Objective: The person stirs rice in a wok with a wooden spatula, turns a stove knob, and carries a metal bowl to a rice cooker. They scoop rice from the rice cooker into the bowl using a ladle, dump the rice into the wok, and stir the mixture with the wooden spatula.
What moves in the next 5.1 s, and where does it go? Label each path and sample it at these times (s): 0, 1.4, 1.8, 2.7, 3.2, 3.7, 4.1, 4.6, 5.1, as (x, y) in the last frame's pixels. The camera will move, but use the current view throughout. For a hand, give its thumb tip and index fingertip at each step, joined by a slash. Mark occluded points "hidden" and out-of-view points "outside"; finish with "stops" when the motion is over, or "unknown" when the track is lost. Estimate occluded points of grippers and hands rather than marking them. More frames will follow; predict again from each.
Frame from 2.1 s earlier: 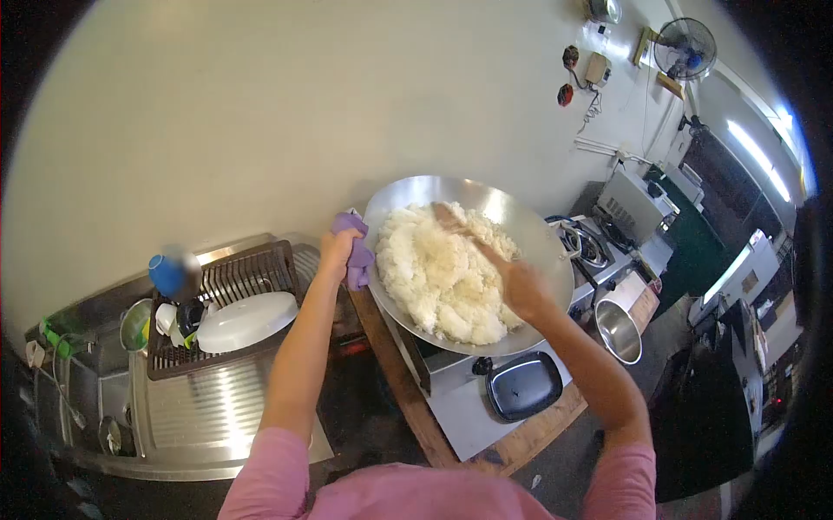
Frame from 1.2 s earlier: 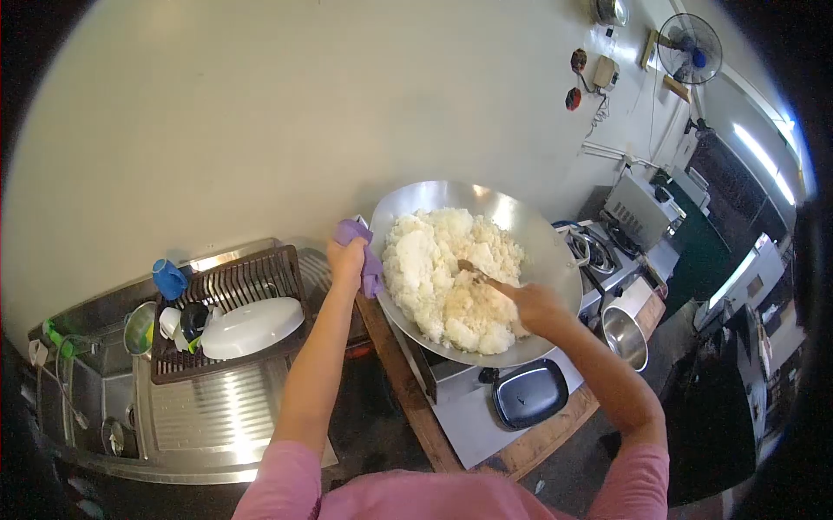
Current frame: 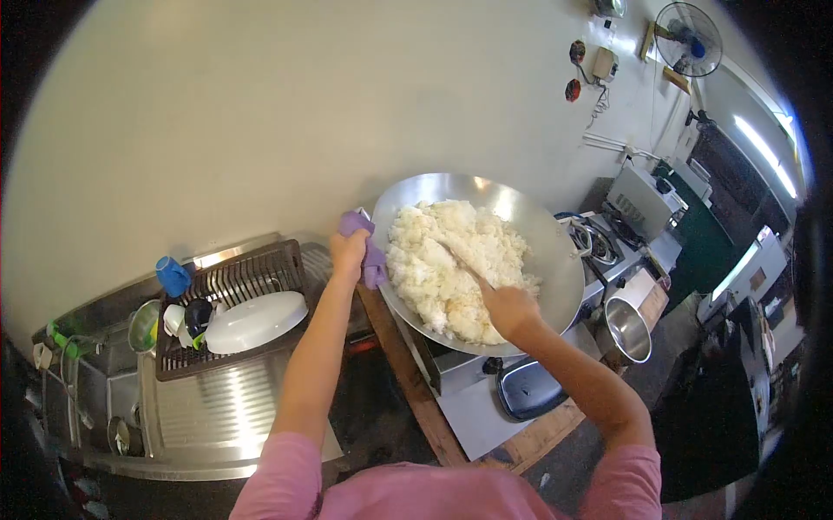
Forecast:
wooden spatula: (469, 270) (472, 236) (575, 251) (537, 241) (501, 264) (555, 257) (522, 300) (528, 249) (504, 346)
right hand: (498, 300)/(489, 281) (493, 260)/(474, 237) (590, 267)/(583, 257) (575, 270)/(560, 255) (504, 265)/(498, 261) (588, 275)/(574, 262) (529, 302)/(528, 301) (566, 255)/(561, 250) (555, 359)/(556, 358)

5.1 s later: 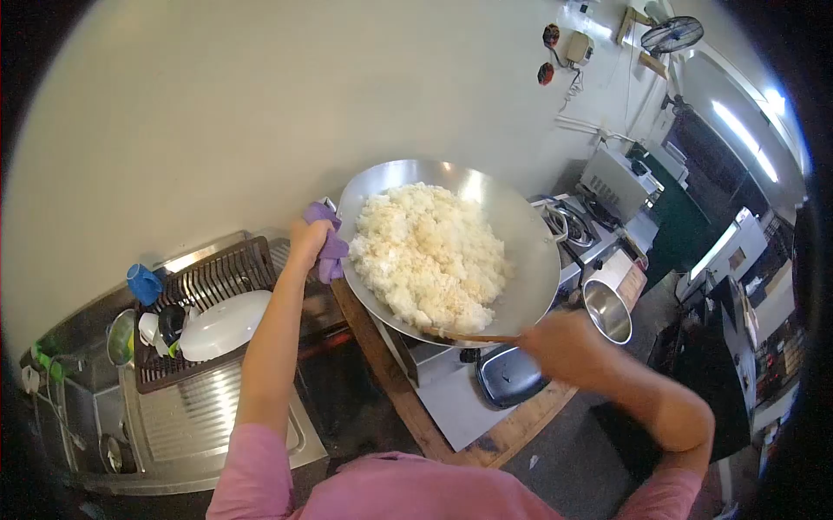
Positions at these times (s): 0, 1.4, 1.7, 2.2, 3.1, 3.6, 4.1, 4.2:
wooden spatula: (479, 338) (479, 265) (440, 307) (466, 290) (441, 296) (458, 248) (496, 305) (482, 322)
right hand: (532, 349)/(534, 348) (522, 274)/(516, 274) (477, 309)/(481, 310) (513, 286)/(518, 289) (498, 301)/(498, 299) (484, 265)/(470, 253) (551, 306)/(557, 308) (526, 314)/(533, 313)

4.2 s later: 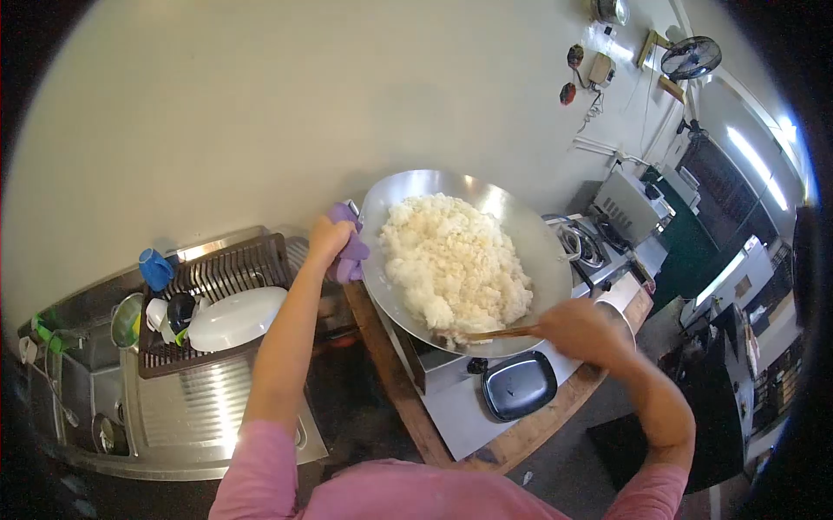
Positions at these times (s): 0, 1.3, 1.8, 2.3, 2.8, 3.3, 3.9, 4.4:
wooden spatula: (497, 334) (566, 273) (512, 305) (475, 280) (477, 252) (563, 274) (491, 258) (559, 290)
right hand: (540, 328)/(547, 328) (592, 304)/(584, 286) (527, 342)/(522, 296) (510, 315)/(488, 280) (496, 281)/(480, 247) (585, 293)/(574, 285) (501, 269)/(488, 251) (585, 297)/(579, 295)

